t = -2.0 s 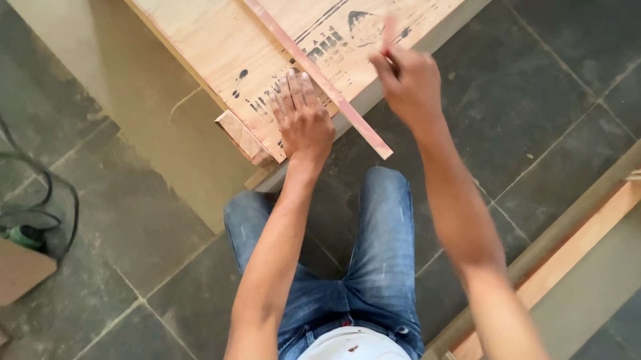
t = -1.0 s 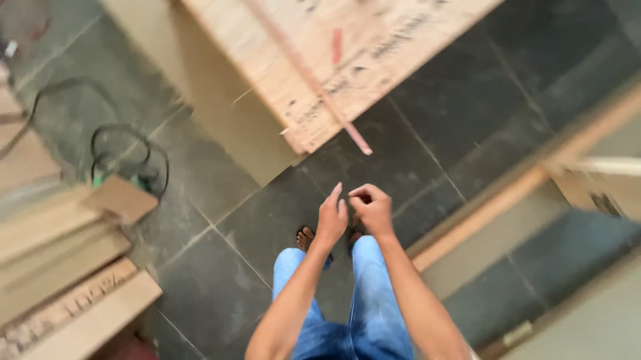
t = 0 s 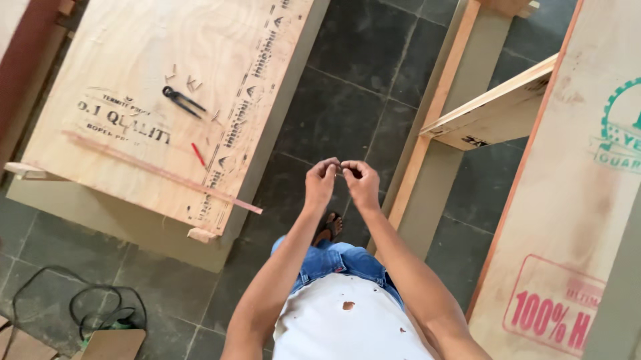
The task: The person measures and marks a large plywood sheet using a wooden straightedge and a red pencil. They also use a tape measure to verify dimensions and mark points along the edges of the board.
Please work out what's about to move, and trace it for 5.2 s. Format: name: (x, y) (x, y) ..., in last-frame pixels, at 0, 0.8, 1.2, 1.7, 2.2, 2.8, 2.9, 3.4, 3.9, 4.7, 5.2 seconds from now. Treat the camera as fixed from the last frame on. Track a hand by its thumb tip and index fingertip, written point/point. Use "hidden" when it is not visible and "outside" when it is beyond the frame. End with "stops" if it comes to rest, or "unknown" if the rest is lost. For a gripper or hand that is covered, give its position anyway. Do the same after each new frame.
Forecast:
left hand: (332, 168)/(337, 163) outside outside outside outside outside outside outside outside outside outside
right hand: (346, 170)/(345, 167) outside outside outside outside outside outside outside outside outside outside

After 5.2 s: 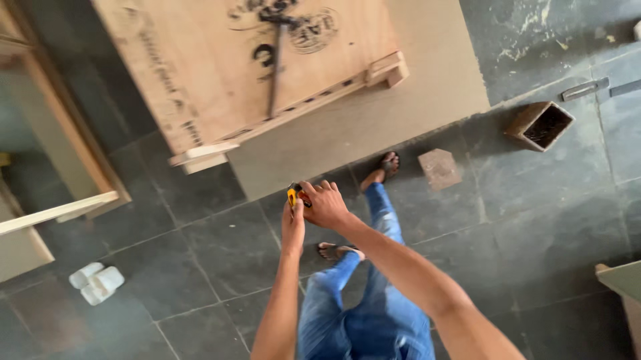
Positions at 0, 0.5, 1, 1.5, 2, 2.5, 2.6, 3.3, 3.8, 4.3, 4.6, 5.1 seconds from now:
yellow and black tape measure: (296, 196) (160, 347) (1, 300) (22, 193) (103, 175) (162, 147) (159, 145) (148, 126) stops
left hand: (294, 203)/(295, 197) (136, 347)/(152, 331) outside/(5, 279) (22, 198)/(37, 191) (106, 181)/(115, 171) (165, 151)/(168, 146) (163, 148)/(166, 143) (153, 133)/(155, 132) stops
right hand: (296, 207)/(299, 183) (139, 345)/(137, 335) (98, 248)/(94, 249) (93, 204)/(89, 202) (121, 182)/(125, 178) (187, 175)/(189, 173) (184, 174)/(186, 173) (182, 174)/(184, 175) (167, 160)/(168, 158) (168, 163)/(168, 160) (175, 176)/(174, 176) (181, 175)/(182, 175)

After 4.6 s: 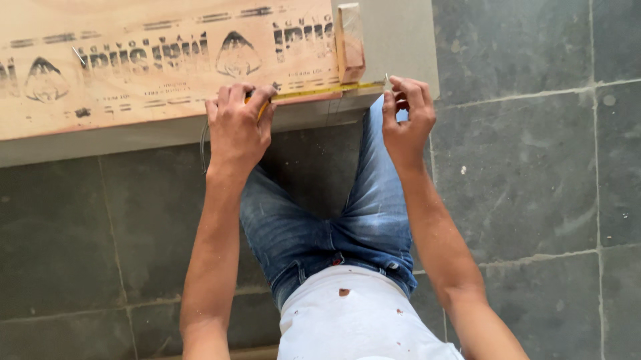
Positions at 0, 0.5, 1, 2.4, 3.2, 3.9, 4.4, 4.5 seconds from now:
yellow and black tape measure: (257, 102) (258, 103) (257, 106) (267, 137) (172, 27) (180, 32) stops
left hand: (274, 108)/(272, 91) (275, 110)/(274, 93) (273, 111)/(271, 94) (280, 132)/(258, 102) (208, 70)/(188, 36) (196, 72)/(180, 45) (200, 65)/(187, 38) (206, 59)/(197, 30)
right hand: (386, 94)/(387, 81) (387, 80)/(388, 73) (383, 84)/(385, 78) (378, 111)/(379, 99) (239, 69)/(233, 61) (249, 68)/(252, 71) (251, 67)/(253, 70) (253, 63)/(252, 61)

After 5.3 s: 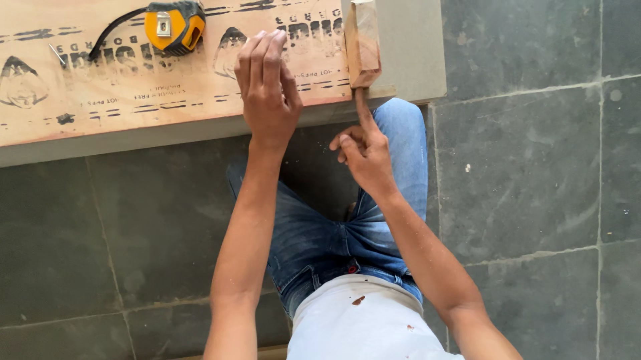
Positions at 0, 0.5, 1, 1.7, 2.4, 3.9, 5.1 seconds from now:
left hand: (279, 62)/(280, 35) (284, 62)/(283, 33) (284, 64)/(284, 35) (281, 66)/(281, 38) (288, 70)/(291, 43) (317, 50)/(310, 17) (276, 105)/(271, 81)
right hand: (345, 136)/(362, 89) (342, 135)/(353, 89) (351, 134)/(351, 95) (375, 120)/(371, 90) (379, 122)/(368, 87) (387, 23)/(378, 18) (475, 117)/(460, 126)

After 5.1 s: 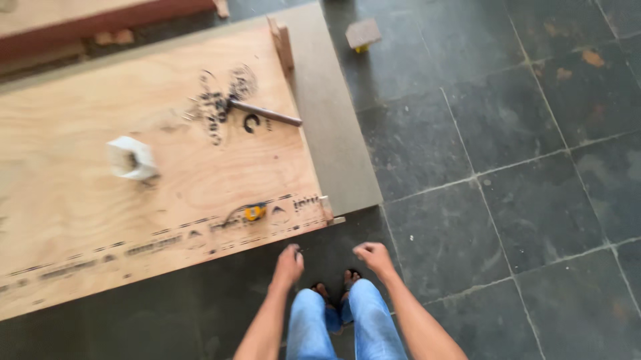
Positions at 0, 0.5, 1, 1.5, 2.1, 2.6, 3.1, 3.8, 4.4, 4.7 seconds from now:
left hand: (301, 251)/(298, 242) (336, 275)/(334, 268) (481, 187)/(482, 183) (513, 23)/(527, 20) outside outside outside outside outside outside
right hand: (357, 247)/(355, 249) (425, 261)/(423, 256) (508, 182)/(507, 186) (534, 15)/(536, 3) outside outside outside outside outside outside

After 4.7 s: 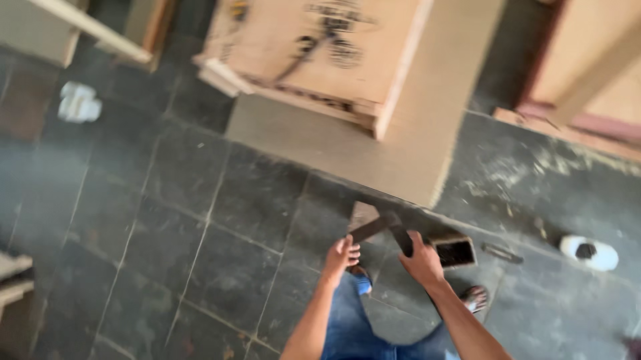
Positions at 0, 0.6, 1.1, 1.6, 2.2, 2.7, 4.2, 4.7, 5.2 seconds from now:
metal try square: (395, 224) (213, 197) (123, 117) (74, 68) outside outside outside outside outside
left hand: (350, 239)/(357, 244) (199, 222)/(212, 229) (95, 141)/(124, 137) (67, 76)/(85, 80) outside outside outside outside outside
right hand: (401, 255)/(411, 231) (222, 203)/(212, 189) (146, 115)/(149, 111) (74, 71)/(84, 71) outside outside outside outside outside

